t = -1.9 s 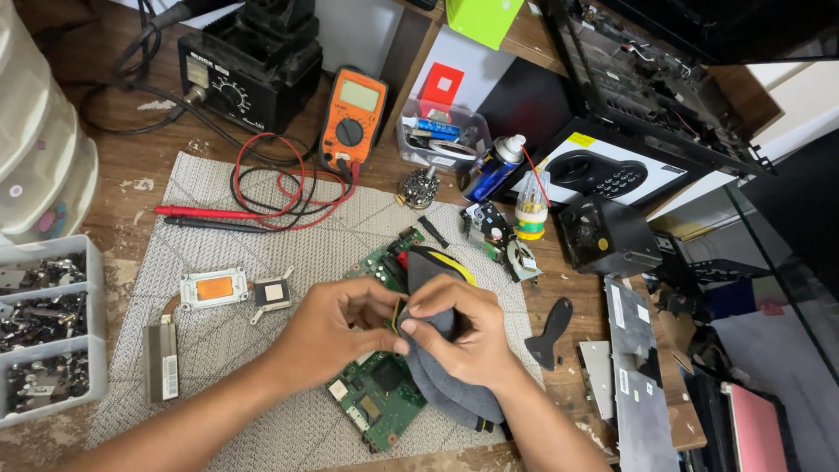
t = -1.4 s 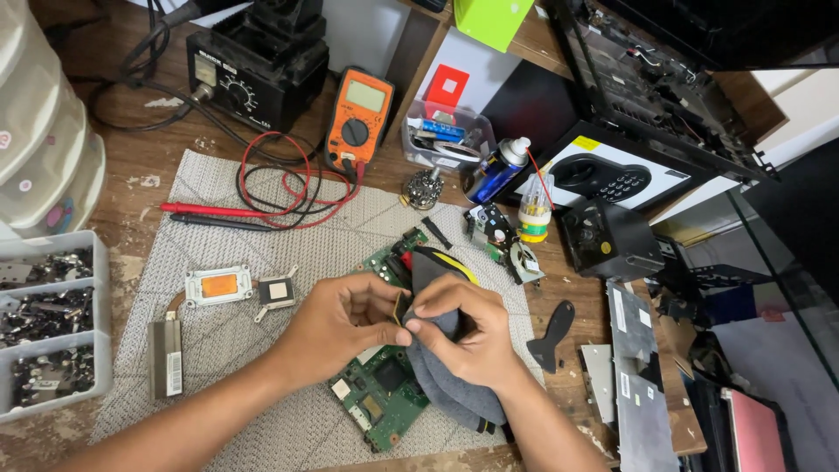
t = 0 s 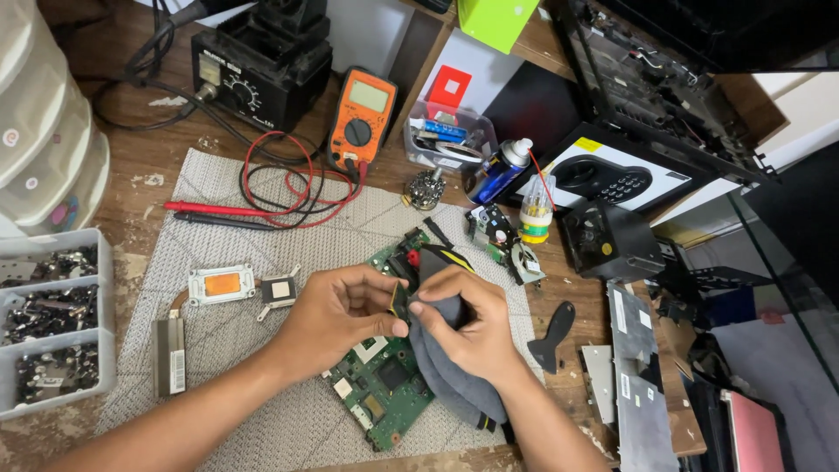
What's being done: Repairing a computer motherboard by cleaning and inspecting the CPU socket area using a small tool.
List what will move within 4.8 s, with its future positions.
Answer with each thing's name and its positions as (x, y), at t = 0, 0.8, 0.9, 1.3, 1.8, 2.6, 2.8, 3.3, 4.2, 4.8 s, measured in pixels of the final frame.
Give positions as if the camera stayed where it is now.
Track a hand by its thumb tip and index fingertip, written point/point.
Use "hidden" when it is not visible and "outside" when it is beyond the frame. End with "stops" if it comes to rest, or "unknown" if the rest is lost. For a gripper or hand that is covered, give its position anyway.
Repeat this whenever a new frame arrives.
small square CPU chip: (397, 300) (389, 291) (388, 292) (404, 309) (406, 305) (411, 315) (411, 316) (407, 307) (408, 317) (400, 310)
left hand: (409, 325)/(404, 290) (406, 321)/(395, 283) (410, 324)/(398, 285) (415, 339)/(413, 298) (411, 331)/(413, 293) (415, 348)/(419, 303) (418, 348)/(424, 308) (414, 340)/(418, 295) (414, 346)/(413, 310) (412, 341)/(409, 305)
right hand: (413, 302)/(422, 301) (424, 316)/(435, 311) (422, 311)/(433, 306) (418, 292)/(427, 292) (414, 297)/(422, 297) (426, 286)/(434, 290) (422, 300)/(429, 300) (418, 297)/(427, 297) (409, 302)/(416, 303) (403, 315)/(415, 312)

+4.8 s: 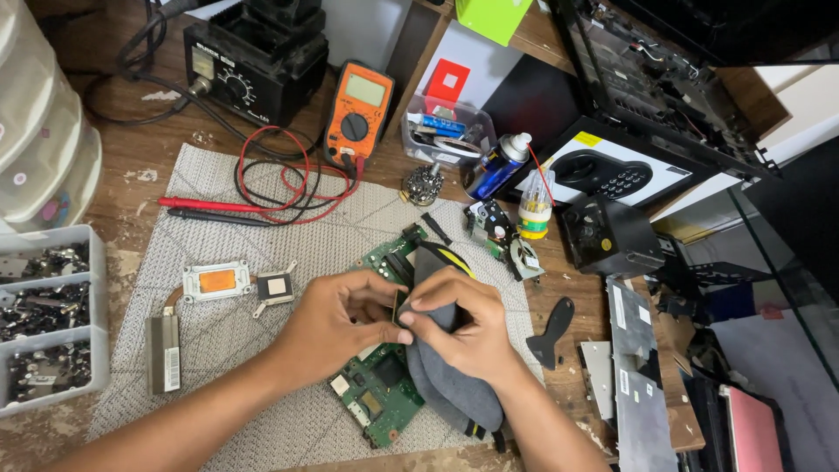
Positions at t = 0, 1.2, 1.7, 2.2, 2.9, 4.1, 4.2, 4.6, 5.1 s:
gray and yellow microfiber cloth: (450, 357) (511, 325) (514, 303) (520, 267) stops
small yellow-handled brush: (398, 312) (398, 312) (398, 312) (432, 319) (411, 292) (442, 290) (443, 288) (456, 288) (459, 289)
left hand: (409, 338)/(406, 302) (410, 337)/(418, 291) (404, 326)/(411, 283) (399, 317)/(410, 281) (379, 299)/(391, 297) (377, 302)/(399, 297) (373, 295)/(404, 282) (381, 300)/(413, 273) (387, 290)/(416, 270)
right hand: (400, 312)/(412, 309) (582, 252)/(581, 260) (558, 229)/(560, 234) (424, 293)/(421, 290) (416, 307)/(413, 303) (399, 328)/(398, 287) (400, 329)/(401, 284) (404, 324)/(409, 275) (405, 325)/(412, 276)

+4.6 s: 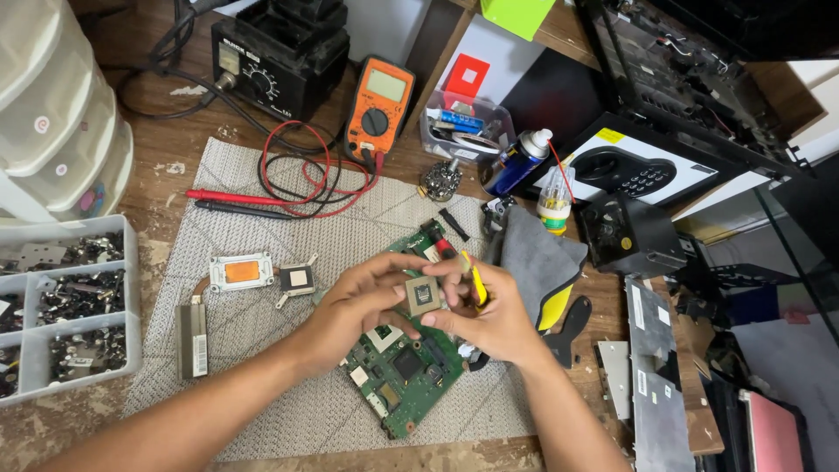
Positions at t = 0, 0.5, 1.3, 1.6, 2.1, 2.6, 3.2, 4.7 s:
small square CPU chip: (422, 295) (425, 294) (415, 271) (412, 264) stops
small yellow-handled brush: (477, 283) (481, 284) (442, 275) (445, 284) stops
left hand: (402, 294)/(433, 267) (407, 284)/(436, 265) (407, 278)/(419, 241) (400, 271)/(411, 235) stops
right hand: (422, 318)/(428, 270) (424, 319)/(431, 270) (448, 280)/(448, 280) (438, 283)/(435, 276) (439, 289)/(437, 292) (439, 292)/(436, 294) (434, 290)/(433, 295) (434, 285)/(433, 292)

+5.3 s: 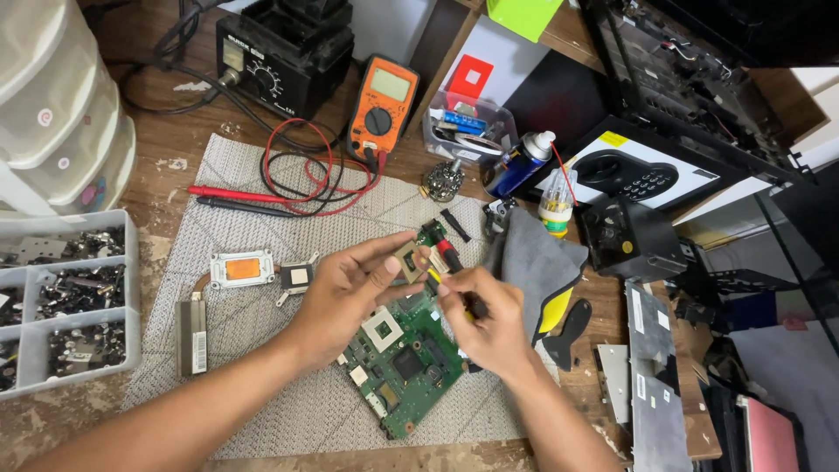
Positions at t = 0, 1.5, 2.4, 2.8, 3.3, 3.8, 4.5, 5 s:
small square CPU chip: (409, 261) (409, 254) (428, 284) (411, 259) (427, 286) (416, 275) (412, 281) (405, 271)
small yellow-handled brush: (443, 286) (439, 286) (454, 281) (450, 287) (448, 286) (458, 276) (443, 282) (457, 280)
left hand: (400, 263)/(416, 235) (397, 261)/(406, 225) (417, 285)/(431, 255) (402, 260)/(424, 228) (414, 283)/(434, 261) (403, 268)/(435, 251) (399, 268)/(436, 256) (390, 259)/(427, 247)
right hand: (441, 289)/(442, 295) (439, 290)/(438, 295) (455, 286)/(447, 290) (453, 290)/(452, 300) (446, 287)/(448, 294) (463, 279)/(456, 263) (447, 281)/(438, 278) (462, 275)/(453, 272)

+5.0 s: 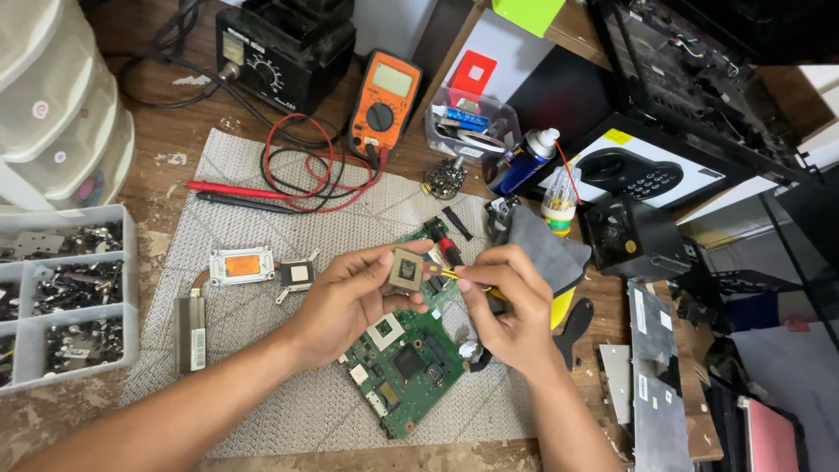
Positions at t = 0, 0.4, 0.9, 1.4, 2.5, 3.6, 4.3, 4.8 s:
small yellow-handled brush: (459, 278) (440, 284) (458, 278) (449, 285) (468, 272) (465, 285) stops
left hand: (391, 257)/(428, 245) (395, 261)/(436, 254) (385, 249)/(424, 238) (390, 255)/(426, 248) (408, 276)/(431, 265) (402, 292)/(429, 294) (406, 287)/(432, 285) (402, 284)/(432, 266)
right hand: (463, 273)/(455, 270) (438, 281)/(431, 278) (456, 273)/(452, 273) (445, 282)/(441, 284) (469, 266)/(462, 261) (462, 279)/(461, 278) (464, 280)/(460, 280) (458, 280)/(454, 279)

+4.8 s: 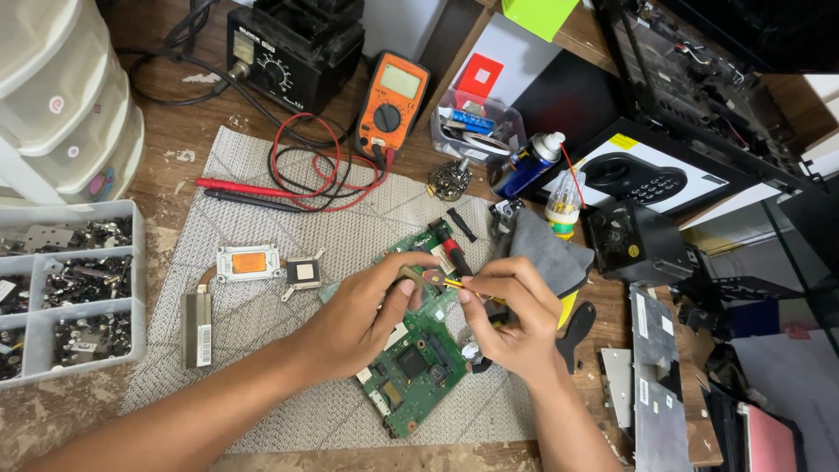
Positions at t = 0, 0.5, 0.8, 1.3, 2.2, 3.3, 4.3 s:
small yellow-handled brush: (465, 288) (465, 289) (466, 290) (466, 289) (456, 281) (446, 291) (451, 271)
left hand: (407, 284)/(437, 267) (405, 287)/(436, 276) (406, 284)/(434, 280) (406, 284)/(433, 281) (406, 281)/(429, 248) (437, 313)/(445, 273) (407, 291)/(431, 272)
right hand: (463, 281)/(459, 281) (464, 284)/(462, 283) (465, 285)/(462, 282) (464, 283)/(462, 282) (453, 277)/(452, 278) (444, 288)/(441, 285) (450, 268)/(441, 264)

